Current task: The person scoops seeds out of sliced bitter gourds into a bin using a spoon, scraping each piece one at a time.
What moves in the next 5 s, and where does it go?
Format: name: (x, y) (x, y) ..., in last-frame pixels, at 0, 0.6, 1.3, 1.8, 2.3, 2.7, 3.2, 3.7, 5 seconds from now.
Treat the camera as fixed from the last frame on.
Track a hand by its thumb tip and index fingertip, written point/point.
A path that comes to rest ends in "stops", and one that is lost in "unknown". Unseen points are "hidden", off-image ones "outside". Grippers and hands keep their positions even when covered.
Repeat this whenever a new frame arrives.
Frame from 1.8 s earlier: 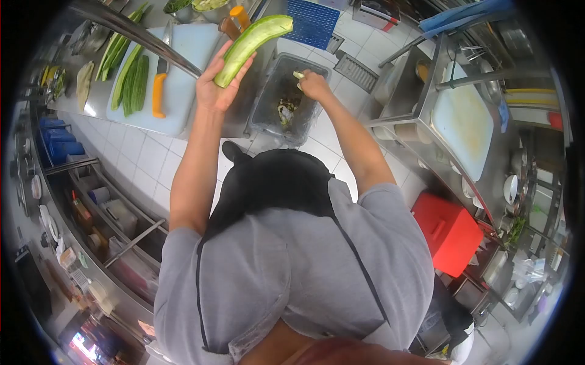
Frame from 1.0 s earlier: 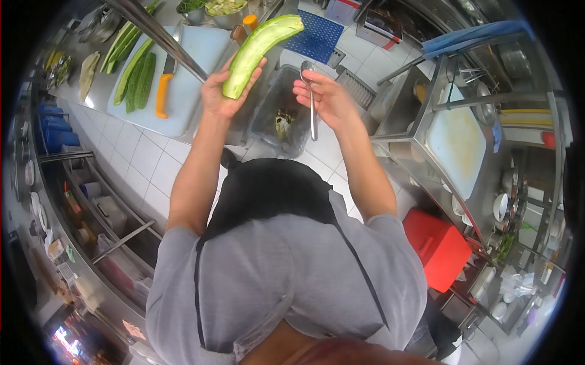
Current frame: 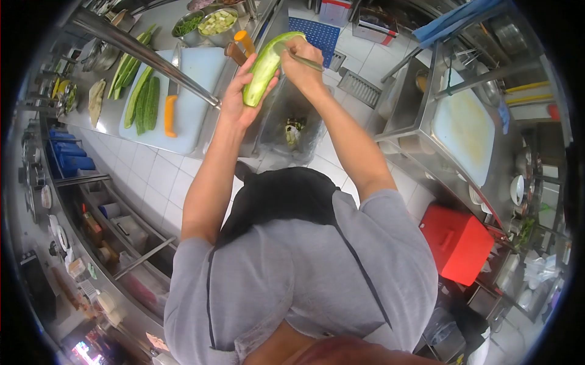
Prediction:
halved green bitter gourd: (266, 62) (277, 45) (277, 47) (273, 51) (275, 53) (259, 35) (238, 45) (229, 47) (249, 74)
metal spoon: (302, 60) (292, 85) (288, 90) (290, 82) (289, 96) (314, 103) (327, 84) (291, 79) (296, 76)
left hand: (252, 73)/(259, 56) (255, 52)/(265, 42) (255, 56)/(264, 44) (254, 59)/(262, 46) (258, 59)/(262, 48) (255, 65)/(258, 36) (215, 42)/(246, 32) (208, 61)/(246, 39) (225, 71)/(251, 58)
right hand: (287, 51)/(286, 46) (275, 67)/(270, 61) (272, 77)/(269, 73) (270, 76)/(264, 73) (263, 89)/(266, 92) (294, 97)/(295, 95) (303, 66)/(303, 65) (278, 72)/(278, 69) (280, 71)/(279, 68)

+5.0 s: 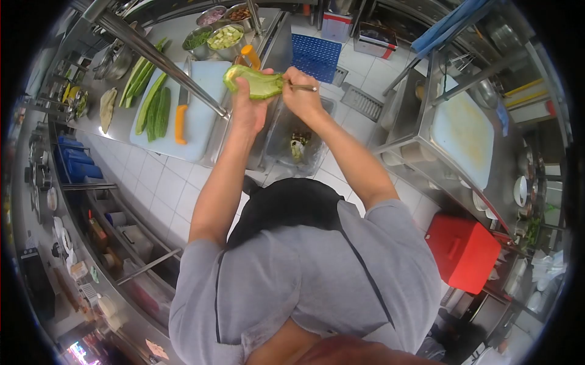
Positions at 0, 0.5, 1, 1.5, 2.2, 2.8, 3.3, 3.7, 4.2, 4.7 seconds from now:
halved green bitter gourd: (255, 84) (251, 90) (255, 97) (270, 95) (269, 77) (266, 72) (268, 79) (276, 70) (281, 70) (278, 78)
metal spoon: (298, 87) (289, 87) (288, 122) (295, 107) (290, 84) (285, 91) (292, 96) (290, 95) (287, 99) (301, 67)
left hand: (234, 80)/(258, 70) (246, 91)/(266, 82) (230, 83)/(261, 83) (245, 96)/(261, 84) (251, 86)/(265, 70) (242, 80)/(262, 65) (247, 82)/(268, 68) (247, 79)/(271, 65) (250, 78)/(272, 64) (257, 92)/(268, 75)
right hand: (284, 82)/(283, 79) (270, 92)/(270, 89) (278, 109)/(277, 107) (282, 96)/(280, 93) (276, 75)/(275, 74) (269, 79)/(268, 78) (270, 78)/(269, 75) (272, 82)/(272, 81) (264, 91)/(261, 89) (288, 64)/(285, 59)

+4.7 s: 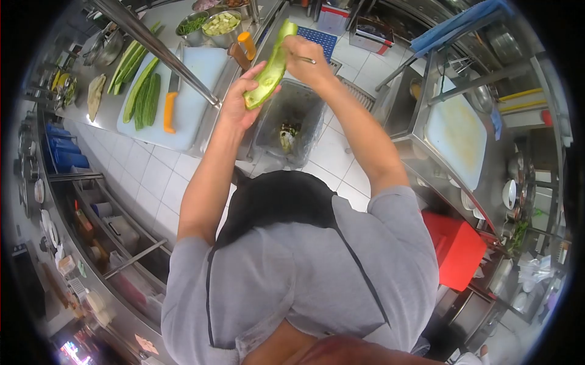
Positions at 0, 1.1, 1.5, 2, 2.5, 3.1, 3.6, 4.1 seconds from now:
halved green bitter gourd: (275, 68) (277, 64) (293, 67) (283, 62) (268, 56) (268, 62) (278, 64) (275, 57)
metal spoon: (301, 57) (273, 101) (280, 99) (278, 108) (281, 84) (297, 99) (297, 74) (284, 94)
left hand: (253, 80)/(265, 64) (248, 74)/(262, 65) (259, 76)/(275, 70) (256, 75)/(267, 66) (246, 72)/(253, 59) (247, 73)/(256, 63) (264, 76)/(267, 64) (259, 71)/(263, 61)
right hand: (287, 53)/(284, 48) (258, 93)/(254, 89) (259, 91)/(257, 89) (258, 94)/(256, 93) (255, 86)/(255, 84) (267, 100)/(266, 97) (285, 64)/(284, 59) (269, 84)/(271, 74)

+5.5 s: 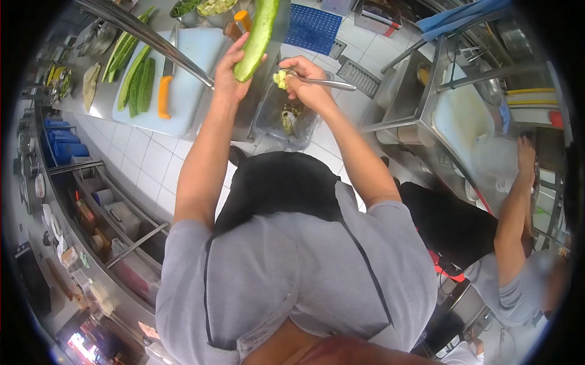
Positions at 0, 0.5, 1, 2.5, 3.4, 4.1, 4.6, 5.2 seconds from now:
halved green bitter gourd: (259, 38) (268, 50) (290, 61) (275, 72) (281, 59) stops
metal spoon: (315, 81) (314, 89) (326, 80) (332, 81) (288, 98) (286, 103) (294, 90) (289, 96)
left hand: (241, 51)/(248, 34) (245, 64)/(262, 46) (269, 75)/(284, 62) (240, 54)/(258, 56) (253, 59)/(269, 55) stops
right hand: (285, 77)/(281, 70) (291, 80)/(301, 83) (304, 71)/(297, 69) (311, 76)/(316, 71) (272, 73)/(274, 72) (266, 83)/(270, 80) (278, 73)/(278, 70) (267, 80)/(269, 80)

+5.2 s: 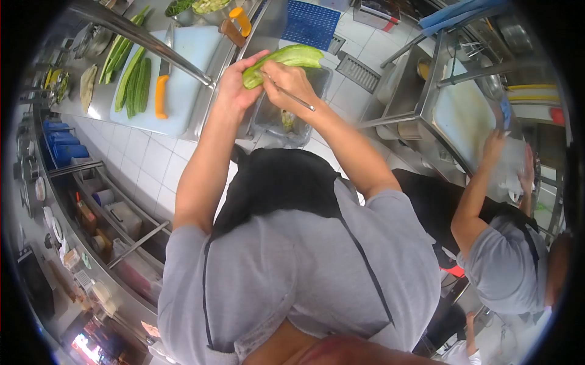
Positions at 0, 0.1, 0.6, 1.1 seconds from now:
halved green bitter gourd: (281, 57) (282, 62) (256, 61) (277, 69)
metal spoon: (287, 93) (278, 103) (312, 83) (326, 70)
left hand: (253, 59)/(268, 51) (255, 62)/(271, 55) (234, 64)/(244, 54) (280, 91)/(295, 71)
right hand: (264, 77)/(267, 77) (257, 87)/(257, 86) (280, 74)/(279, 73) (303, 62)/(296, 66)

